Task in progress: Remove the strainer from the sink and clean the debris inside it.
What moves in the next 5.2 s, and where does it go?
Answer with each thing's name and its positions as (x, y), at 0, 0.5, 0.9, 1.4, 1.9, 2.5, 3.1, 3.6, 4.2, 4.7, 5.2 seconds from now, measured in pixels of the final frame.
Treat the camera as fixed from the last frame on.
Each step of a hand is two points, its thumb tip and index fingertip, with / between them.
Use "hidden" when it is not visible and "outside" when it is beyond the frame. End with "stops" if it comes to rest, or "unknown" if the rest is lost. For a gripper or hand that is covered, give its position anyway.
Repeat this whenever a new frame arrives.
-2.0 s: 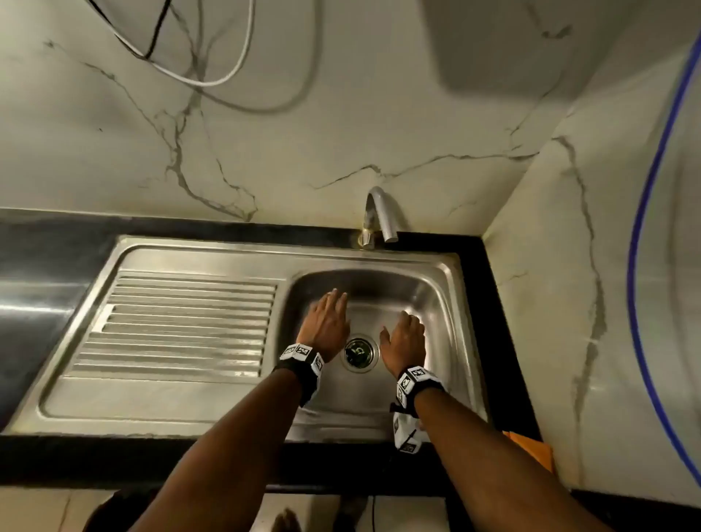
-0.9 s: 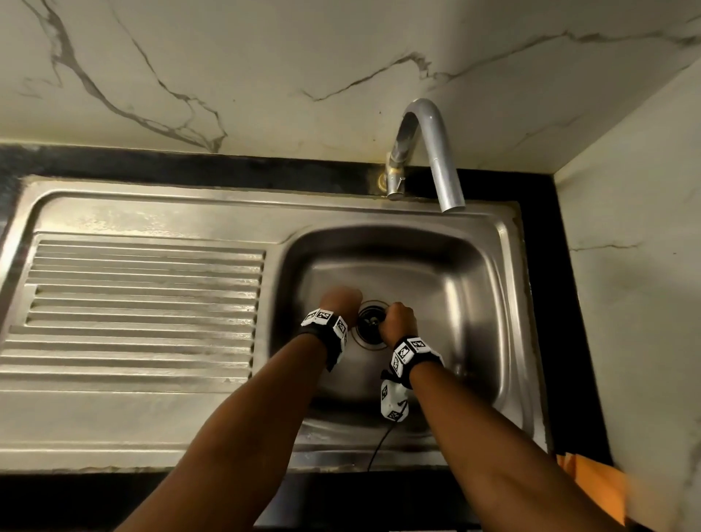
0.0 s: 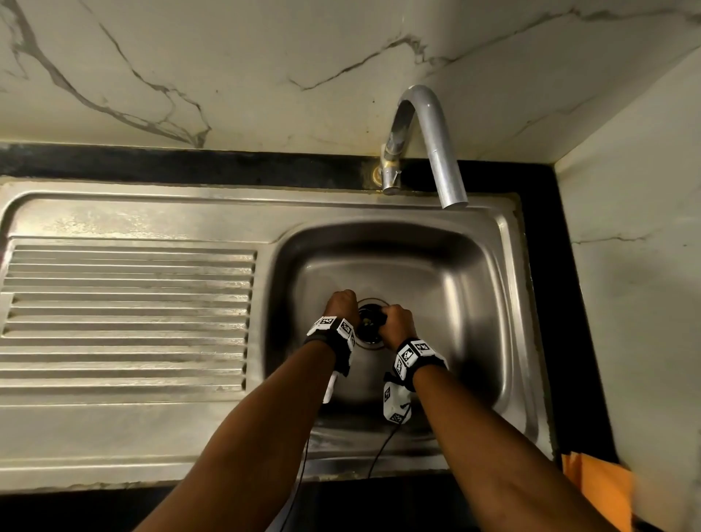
round metal sink strainer: (370, 324) (371, 323) (370, 322) (375, 318) (376, 331) (340, 360) (260, 459) outside outside outside outside
green leafy food scraps: (369, 324) (370, 322) (369, 321) (375, 316) (376, 329) (340, 359) (260, 455) outside outside outside outside
left hand: (350, 309)/(347, 303) (351, 316)/(344, 310) (353, 318)/(343, 310) (361, 317)/(347, 305) (357, 343)/(363, 329) (308, 385)/(322, 362) (229, 517)/(226, 478) outside outside outside outside
right hand: (374, 325)/(375, 325) (379, 327)/(374, 320) (384, 329)/(379, 322) (391, 314)/(387, 319) (397, 338)/(390, 325) (366, 362)/(359, 347) (276, 446)/(267, 437) outside outside outside outside

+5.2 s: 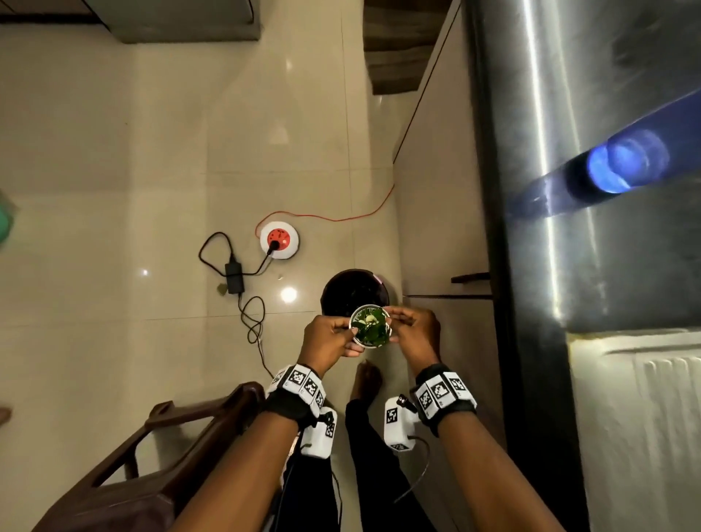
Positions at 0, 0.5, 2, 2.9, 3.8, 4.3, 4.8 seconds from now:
round metal sink strainer: (370, 326) (345, 310) (339, 310) (341, 320) (337, 315) (339, 309) (345, 317)
green leafy food scraps: (370, 326) (345, 310) hidden hidden hidden hidden hidden
left hand: (355, 332)/(359, 326) (334, 318)/(337, 315) (334, 313)/(334, 313) (331, 320)/(333, 319) (325, 320)/(329, 316) (329, 312)/(332, 312) (331, 317)/(337, 319)
right hand: (387, 321)/(382, 313) (352, 319)/(354, 298) (356, 303)/(351, 301) (342, 308)/(339, 302) (346, 296)/(341, 294) (339, 314)/(340, 296) (339, 306)/(340, 299)

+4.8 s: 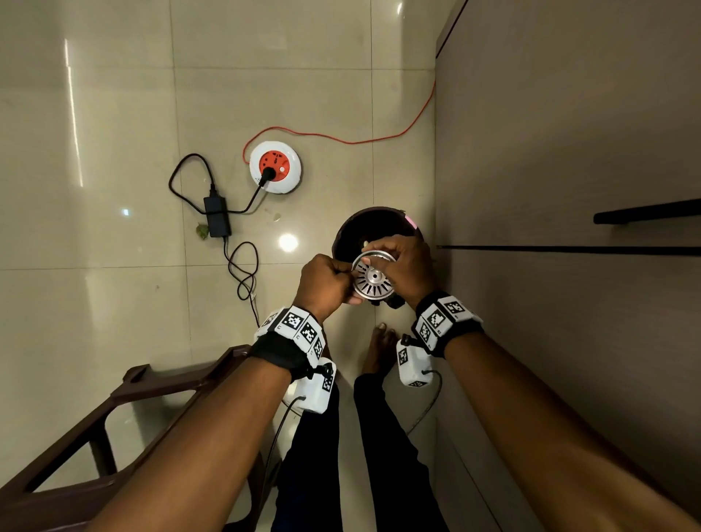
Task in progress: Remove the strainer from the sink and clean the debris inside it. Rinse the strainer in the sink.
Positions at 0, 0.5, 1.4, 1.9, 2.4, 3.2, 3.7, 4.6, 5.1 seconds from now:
round metal sink strainer: (375, 275) (372, 272) (482, 294) outside hidden outside outside outside outside
left hand: (354, 275)/(363, 278) (353, 270)/(361, 273) (449, 285)/(460, 282) outside unknown
right hand: (365, 258)/(366, 248) (368, 260)/(379, 249) (501, 277)/(491, 258) outside unknown

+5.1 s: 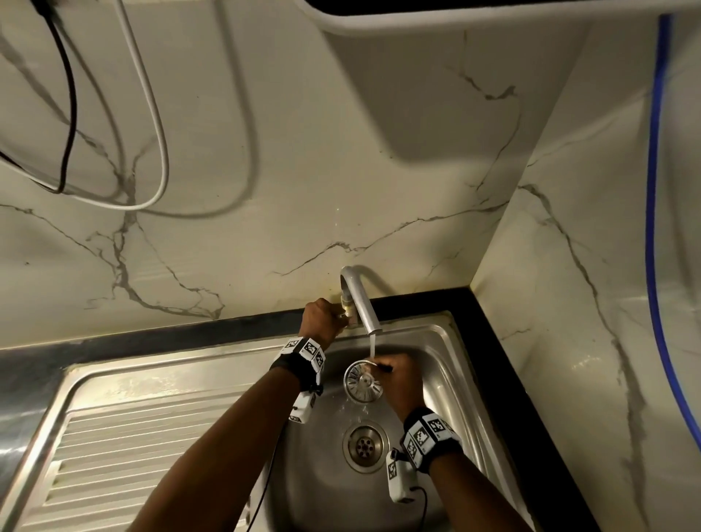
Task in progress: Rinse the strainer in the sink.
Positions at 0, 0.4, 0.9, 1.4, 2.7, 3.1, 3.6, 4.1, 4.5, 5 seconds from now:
round metal sink strainer: (364, 381) (362, 385) (376, 376) (373, 382) (373, 368) (365, 366) (365, 366) (368, 360) (366, 365) (363, 367)
left hand: (347, 323)/(347, 324) (346, 372)/(349, 380) (364, 360)/(368, 362) (363, 364)/(363, 366) (359, 359)/(360, 369) (361, 358)/(360, 360) (362, 357)/(362, 366) (356, 355)/(358, 365) (351, 362)/(353, 372) (362, 359)/(358, 360)
right hand: (365, 368)/(364, 363) (361, 374)/(360, 367) (378, 363)/(376, 360) (370, 370)/(374, 380) (374, 359)/(381, 370) (363, 354)/(360, 353) (362, 352)/(360, 355) (379, 349)/(381, 357) (369, 350)/(374, 357) (373, 375)/(375, 374)

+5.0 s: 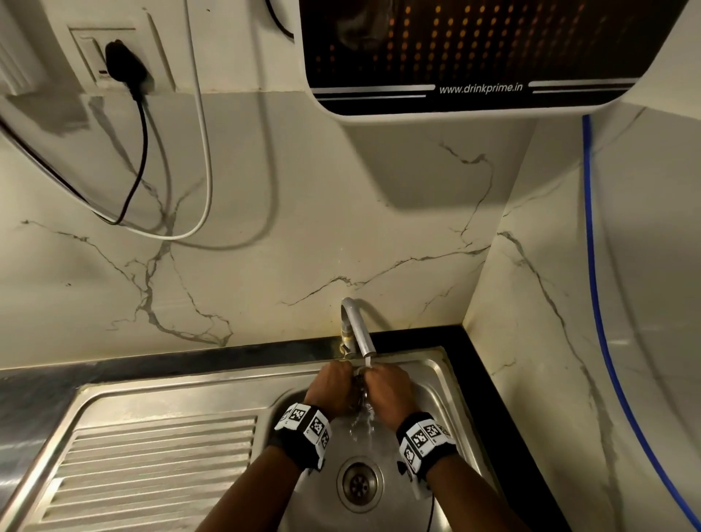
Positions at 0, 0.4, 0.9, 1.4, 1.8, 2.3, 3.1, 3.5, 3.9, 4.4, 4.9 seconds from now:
round metal sink strainer: (358, 390) (359, 391) (365, 398) (367, 395) (367, 392) (364, 390) (366, 395) (360, 394) (365, 399) (364, 399) (367, 408)
left hand: (358, 381)/(354, 384) (357, 381)/(356, 388) (351, 384)/(350, 393) (355, 387)/(350, 396) (354, 379)/(354, 386) (348, 386)/(348, 396) (358, 390)/(360, 397) (353, 393)/(358, 405) (354, 404)/(356, 411) (351, 393)/(352, 407) (359, 408)/(352, 420)
right hand: (367, 399)/(369, 397) (358, 382)/(358, 382) (370, 382)/(372, 389) (373, 379)/(375, 390) (365, 377)/(367, 380) (366, 374)/(372, 383) (376, 405)/(372, 376) (368, 441)/(357, 401) (382, 438)/(358, 425) (362, 443)/(353, 400) (384, 438)/(367, 411)

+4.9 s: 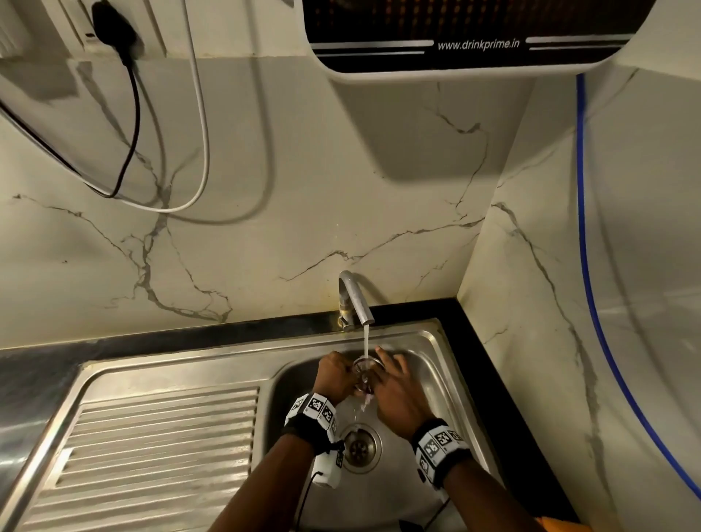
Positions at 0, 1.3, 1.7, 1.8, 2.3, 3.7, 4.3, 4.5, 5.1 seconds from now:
round metal sink strainer: (366, 374) (372, 368) (372, 372) (374, 366) (360, 374) (364, 366) (355, 362) (355, 362) (359, 358)
left hand: (358, 374)/(352, 385) (362, 371)/(360, 382) (359, 378)/(362, 380) (362, 373)/(365, 376) (343, 370)/(349, 375) (357, 351)/(358, 357) (351, 355)/(354, 354) (348, 356)/(350, 355) (353, 353)/(357, 353)
right hand: (383, 401)/(366, 377) (388, 406)/(366, 362) (392, 406)/(368, 384) (386, 384)/(374, 371) (354, 358)/(355, 358) (368, 371)/(361, 357) (358, 350)/(358, 353) stops

